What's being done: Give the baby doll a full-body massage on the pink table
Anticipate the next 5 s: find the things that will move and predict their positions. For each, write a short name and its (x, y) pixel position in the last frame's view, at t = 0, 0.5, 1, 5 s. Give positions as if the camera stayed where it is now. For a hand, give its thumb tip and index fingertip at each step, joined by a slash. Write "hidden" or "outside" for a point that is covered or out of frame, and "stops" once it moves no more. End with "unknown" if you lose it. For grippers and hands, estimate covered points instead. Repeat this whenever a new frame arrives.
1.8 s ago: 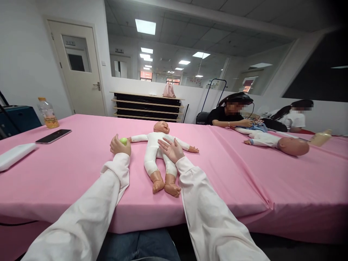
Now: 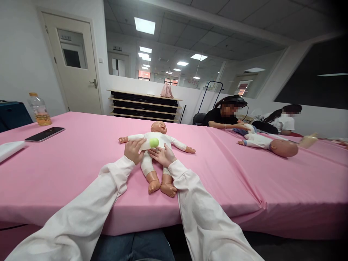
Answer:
small white bottle with green cap: (148, 144) (151, 146) (156, 153) (126, 148)
left hand: (145, 147)/(146, 139) (148, 150)/(149, 141) (149, 153)/(155, 148) (171, 166)/(175, 151)

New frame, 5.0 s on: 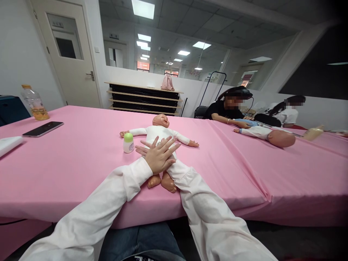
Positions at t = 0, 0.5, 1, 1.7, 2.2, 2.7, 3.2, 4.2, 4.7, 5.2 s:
left hand: (177, 161)/(181, 146) (177, 161)/(180, 146) (164, 155)/(170, 144) (165, 121)/(163, 115) (163, 114)/(160, 110) (161, 117)/(158, 113) (157, 116)/(157, 114) (160, 116)/(158, 114) (158, 116)/(158, 114) (157, 116)/(158, 114)

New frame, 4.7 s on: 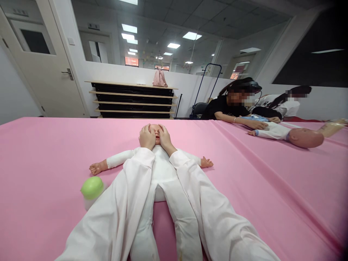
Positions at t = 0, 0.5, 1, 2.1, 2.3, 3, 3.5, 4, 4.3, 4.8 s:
left hand: (151, 128)/(150, 124) (150, 129)/(150, 124) (152, 128)/(150, 124) (156, 133)/(150, 125) (161, 140)/(150, 125) (155, 138)/(149, 126) (158, 142)/(150, 126) (159, 142)/(150, 126) (155, 138)/(150, 126) (156, 140)/(150, 126)
right hand: (160, 129)/(158, 124) (160, 130)/(157, 124) (159, 128)/(157, 124) (159, 131)/(161, 125) (159, 134)/(162, 127) (160, 136)/(162, 127) (157, 140)/(163, 128) (158, 141)/(164, 128) (162, 135)/(163, 127) (161, 135)/(163, 128)

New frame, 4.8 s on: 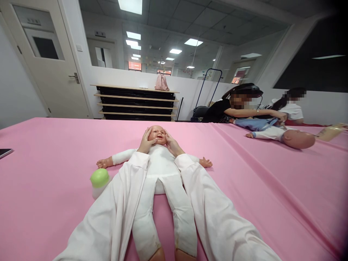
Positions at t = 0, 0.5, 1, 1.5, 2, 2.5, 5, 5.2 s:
left hand: (158, 139)/(152, 127) (158, 138)/(152, 127) (156, 137)/(152, 128) (156, 138)/(152, 127) (156, 138)/(151, 127) (152, 135)/(152, 127) unknown

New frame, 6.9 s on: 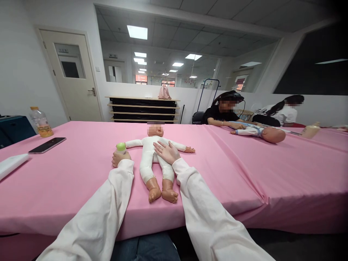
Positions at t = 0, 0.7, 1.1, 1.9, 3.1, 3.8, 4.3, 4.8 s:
small white bottle with green cap: (121, 152) (146, 148) (146, 148) (126, 151) stops
left hand: (126, 151)/(118, 152) (144, 150)/(146, 143) (144, 150)/(145, 142) (128, 147)/(118, 142) (171, 173)/(177, 160) (170, 173)/(176, 159) (170, 171)/(176, 157) (166, 169)/(172, 155)

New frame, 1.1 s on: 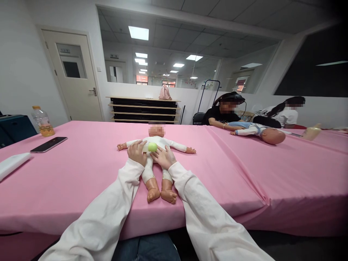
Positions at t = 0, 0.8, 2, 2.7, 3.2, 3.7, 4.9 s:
small white bottle with green cap: (147, 148) (127, 151) stops
left hand: (146, 150)/(146, 142) (129, 147)/(119, 142) (173, 173)/(178, 160) (172, 173)/(178, 159) (172, 171)/(178, 157) (168, 170)/(173, 155) (157, 143)/(156, 140)

